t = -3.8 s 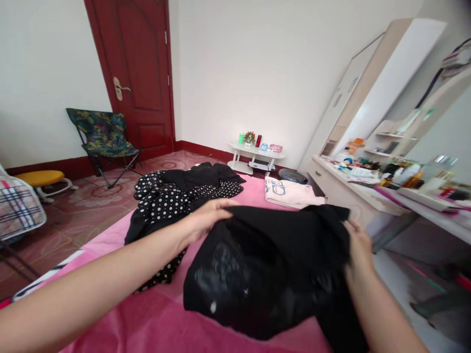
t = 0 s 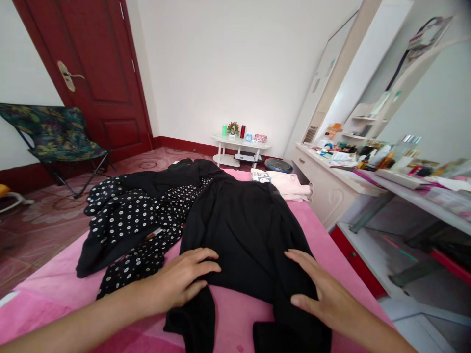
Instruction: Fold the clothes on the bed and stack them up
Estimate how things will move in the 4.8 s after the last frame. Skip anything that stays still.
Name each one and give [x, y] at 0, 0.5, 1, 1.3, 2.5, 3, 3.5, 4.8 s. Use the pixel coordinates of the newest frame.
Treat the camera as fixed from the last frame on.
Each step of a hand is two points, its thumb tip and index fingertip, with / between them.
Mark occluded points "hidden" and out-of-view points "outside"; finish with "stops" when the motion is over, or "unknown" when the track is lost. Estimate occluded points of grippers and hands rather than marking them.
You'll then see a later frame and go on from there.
black long-sleeved dress with lace shoulders: [247, 235] [244, 234] [243, 238] [249, 230] [242, 242] [249, 248] [236, 301] [236, 242]
left hand: [199, 283]/[220, 273] [155, 332]/[170, 336] [196, 182]/[198, 167] [208, 287]/[226, 267] [222, 278]/[232, 243] [189, 255]/[208, 256] outside [206, 174]/[208, 175]

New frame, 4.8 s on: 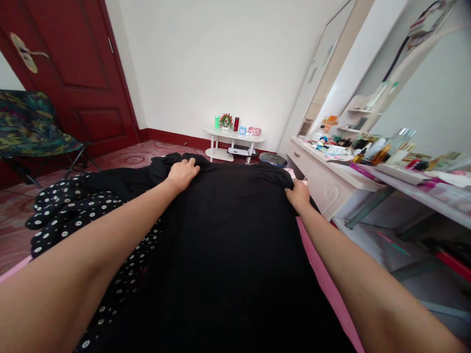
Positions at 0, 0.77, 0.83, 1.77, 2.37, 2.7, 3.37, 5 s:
black long-sleeved dress with lace shoulders: [228, 255] [238, 275] [236, 280] [233, 291] [206, 276] [206, 276] [206, 276] [229, 281]
black and white polka-dot garment: [81, 214] [81, 214] [81, 214] [81, 214] [68, 233] [87, 225] [72, 222] [84, 215]
left hand: [194, 171]/[197, 173] [217, 233]/[219, 216] [217, 234]/[219, 217] [144, 332]/[166, 291] [137, 276]/[157, 247] [134, 239]/[159, 215] [111, 263]/[136, 249] [138, 312]/[140, 313]
right hand: [286, 190]/[289, 183] [319, 185]/[316, 185] [314, 180]/[311, 177] [302, 199]/[304, 191] [252, 244]/[251, 234] stops

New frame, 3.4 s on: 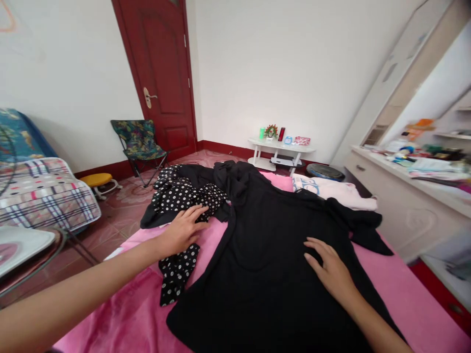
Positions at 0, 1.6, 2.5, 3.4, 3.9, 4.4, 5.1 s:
black long-sleeved dress with lace shoulders: [269, 260] [283, 275] [277, 248] [276, 261] [276, 261] [271, 250] [274, 277]
left hand: [197, 233]/[211, 228] [220, 269]/[219, 271] [260, 205]/[258, 198] [273, 213]/[266, 201] [258, 237]/[256, 222] [225, 172]/[219, 166] [286, 199]/[297, 176]

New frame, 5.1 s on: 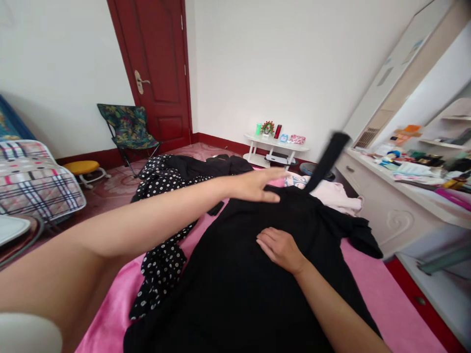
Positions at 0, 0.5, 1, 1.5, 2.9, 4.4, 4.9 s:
black long-sleeved dress with lace shoulders: [258, 270] [262, 277] [258, 273] [261, 270] [284, 253] hidden [292, 283]
black and white polka-dot garment: [163, 184] [173, 197] [170, 192] stops
left hand: [274, 194]/[287, 172] [186, 255]/[188, 253] unknown
right hand: [263, 240]/[257, 238] [252, 238]/[249, 233] [261, 215]/[258, 211] [278, 185]/[276, 192] [254, 198]/[254, 192] unknown

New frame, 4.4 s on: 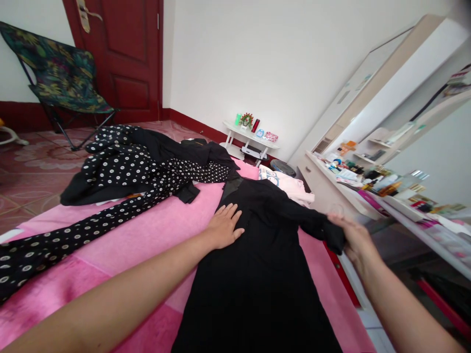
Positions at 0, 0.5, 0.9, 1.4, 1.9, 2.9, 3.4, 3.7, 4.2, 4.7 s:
black long-sleeved dress with lace shoulders: hidden [257, 264] [257, 265] [254, 254] [250, 265] [272, 230] [255, 244] [257, 250] [264, 272] [253, 266]
left hand: [245, 229]/[243, 212] [245, 229]/[242, 212] [245, 231]/[247, 216] [229, 200]/[233, 197] [232, 203]/[235, 200] [253, 197]/[251, 190] [246, 217]/[248, 204] [245, 217]/[247, 204] [243, 219]/[260, 211] [232, 194]/[241, 191]

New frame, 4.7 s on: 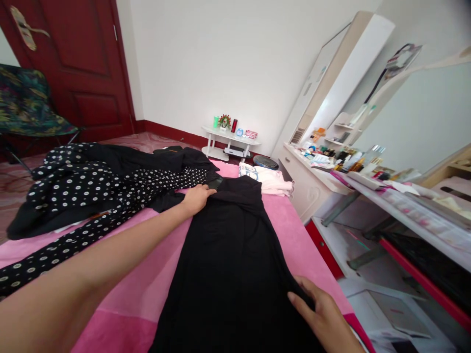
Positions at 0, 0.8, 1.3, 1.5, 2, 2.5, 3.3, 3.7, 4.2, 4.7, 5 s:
black long-sleeved dress with lace shoulders: [234, 260] [221, 247] [221, 247] [221, 247] [221, 247] [221, 247] [218, 243] [215, 246] [214, 247] [219, 254] [219, 247]
left hand: [207, 195]/[217, 191] [193, 167]/[201, 165] [236, 216]/[233, 198] [236, 214]/[233, 198] [230, 259]/[234, 227] outside/[224, 337] [170, 195]/[176, 193] [142, 208]/[144, 207] [147, 145]/[154, 145] [226, 231]/[229, 227] [215, 216]/[218, 206]
right hand: [289, 291]/[280, 276] [239, 268]/[233, 261] [233, 191]/[233, 185] [233, 191]/[234, 185] [236, 224]/[237, 211] outside [225, 205]/[228, 197] [226, 205]/[228, 197] [232, 200]/[229, 197] [243, 199]/[242, 195] [238, 205]/[234, 202]

